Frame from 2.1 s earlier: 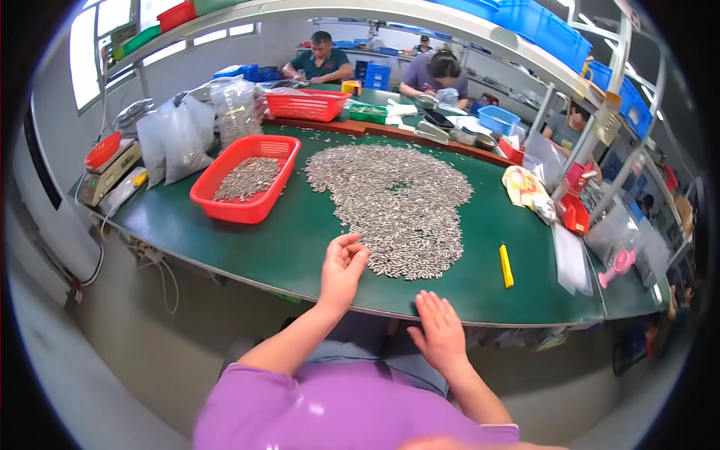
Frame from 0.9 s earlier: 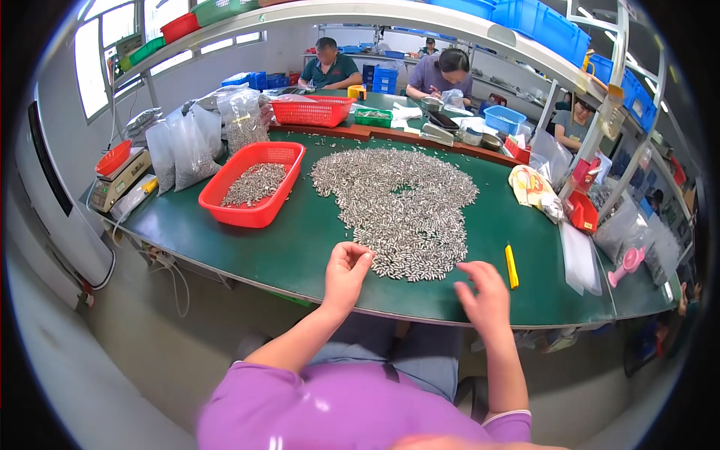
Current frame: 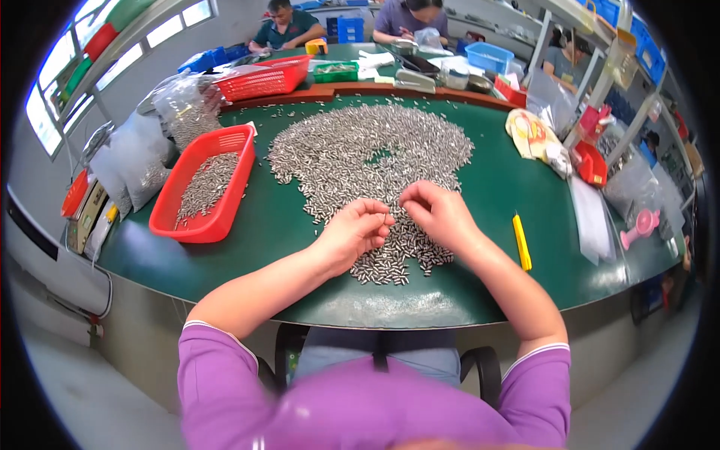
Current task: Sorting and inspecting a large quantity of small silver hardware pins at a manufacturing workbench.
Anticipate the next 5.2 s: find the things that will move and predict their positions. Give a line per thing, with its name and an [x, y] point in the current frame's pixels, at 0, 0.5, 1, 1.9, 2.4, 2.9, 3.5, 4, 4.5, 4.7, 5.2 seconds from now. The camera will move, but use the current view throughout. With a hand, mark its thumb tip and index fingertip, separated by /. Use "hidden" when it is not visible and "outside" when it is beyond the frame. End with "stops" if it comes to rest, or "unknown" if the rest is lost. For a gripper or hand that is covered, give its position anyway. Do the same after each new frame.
handful of small silver pins: [385, 218] [383, 223] [392, 230] [392, 225] [390, 226] [381, 225] [383, 235] stops
left hand: [382, 217]/[384, 209] [380, 219]/[389, 216] [388, 232]/[391, 232] [388, 227]/[394, 225] [387, 225]/[388, 231] [380, 219]/[387, 226] [385, 231]/[389, 228] [389, 229]/[393, 231] [383, 221]/[386, 230] stops
right hand: [409, 205]/[408, 200] [410, 216]/[408, 206] [400, 233]/[395, 219] [402, 226]/[402, 220] [402, 225]/[403, 218] [409, 214]/[405, 209] [408, 218]/[404, 210] [399, 235]/[394, 212] [400, 238]/[402, 228] [398, 243]/[399, 228] [405, 225]/[406, 218]

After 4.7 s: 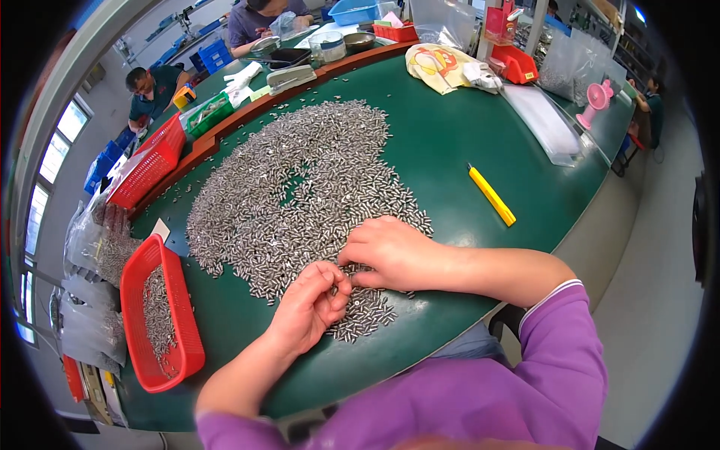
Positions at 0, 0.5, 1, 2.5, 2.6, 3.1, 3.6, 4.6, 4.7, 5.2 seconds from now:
left hand: [328, 270]/[337, 276] [329, 275]/[340, 271] [343, 280]/[346, 278] [334, 271]/[344, 271] [332, 269]/[344, 272] [326, 275]/[343, 266] [342, 277]/[344, 268] [336, 275]/[345, 268] [339, 276]/[346, 271] [328, 270]/[342, 271]
right hand: [359, 278]/[351, 262] [354, 259]/[351, 251] [352, 284]/[330, 274] [367, 261]/[349, 244] [363, 263]/[352, 253] [372, 258]/[362, 243] [357, 263]/[349, 254] [353, 268]/[344, 264] [352, 277]/[340, 271] [358, 262]/[350, 253]

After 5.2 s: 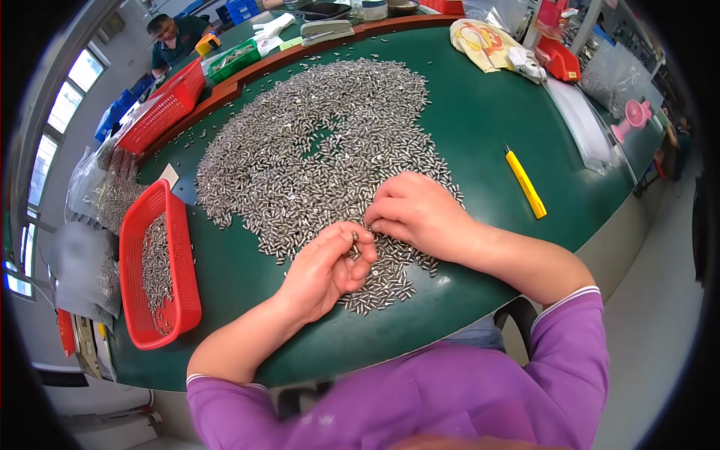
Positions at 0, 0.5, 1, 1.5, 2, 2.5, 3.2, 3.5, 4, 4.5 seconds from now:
left hand: [350, 233]/[365, 236] [359, 242]/[364, 232] [347, 231]/[361, 235] [363, 241]/[364, 235] [348, 229]/[359, 239] [362, 244]/[369, 237] [349, 232]/[366, 238] [356, 236]/[368, 233] [350, 230]/[365, 236] [359, 239]/[368, 234]
right hand: [382, 228]/[374, 218] [372, 245]/[352, 230] [380, 228]/[380, 217] [378, 239]/[375, 227] [377, 219]/[372, 213] [381, 246]/[367, 237] [383, 225]/[380, 218] [376, 237]/[363, 226] [383, 237]/[375, 224] [375, 243]/[365, 228]

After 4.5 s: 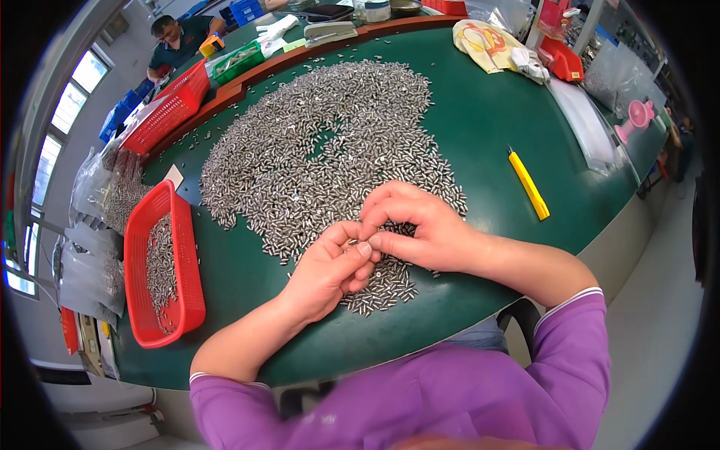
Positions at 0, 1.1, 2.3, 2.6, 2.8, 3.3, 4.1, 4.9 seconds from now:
right hand: [379, 244]/[368, 230] [391, 230]/[387, 221] [381, 243]/[374, 231] [384, 243]/[370, 232] [405, 224]/[389, 196] [386, 221]/[381, 214] [390, 223]/[391, 216] [391, 228]/[389, 221]

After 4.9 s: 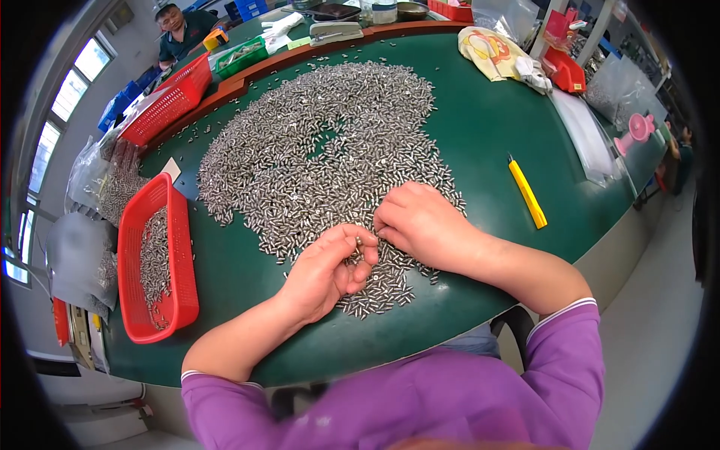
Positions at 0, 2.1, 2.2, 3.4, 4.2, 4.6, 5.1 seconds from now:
left hand: [355, 237]/[369, 241] [351, 236]/[366, 246] [351, 234]/[367, 246] [361, 239]/[368, 237] [348, 234]/[368, 236] [346, 232]/[355, 235] [357, 239]/[366, 242]

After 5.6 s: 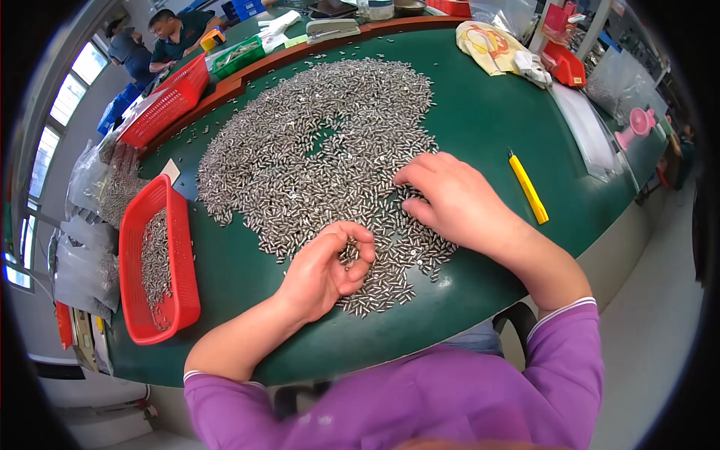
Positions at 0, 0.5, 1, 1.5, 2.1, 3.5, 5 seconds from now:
handful of small silver pins: [349, 252] [334, 251] [349, 240] [340, 247] [348, 240] stops
left hand: [345, 232]/[364, 237] [339, 230]/[353, 222] [360, 233]/[366, 225] [342, 226]/[359, 225] [361, 238]/[366, 232] stops
right hand: [416, 207]/[409, 185] [395, 228]/[385, 214] [371, 236]/[356, 223] [392, 220]/[386, 209] [374, 228]/[368, 217] [377, 214]/[374, 213] [374, 229]/[366, 223]

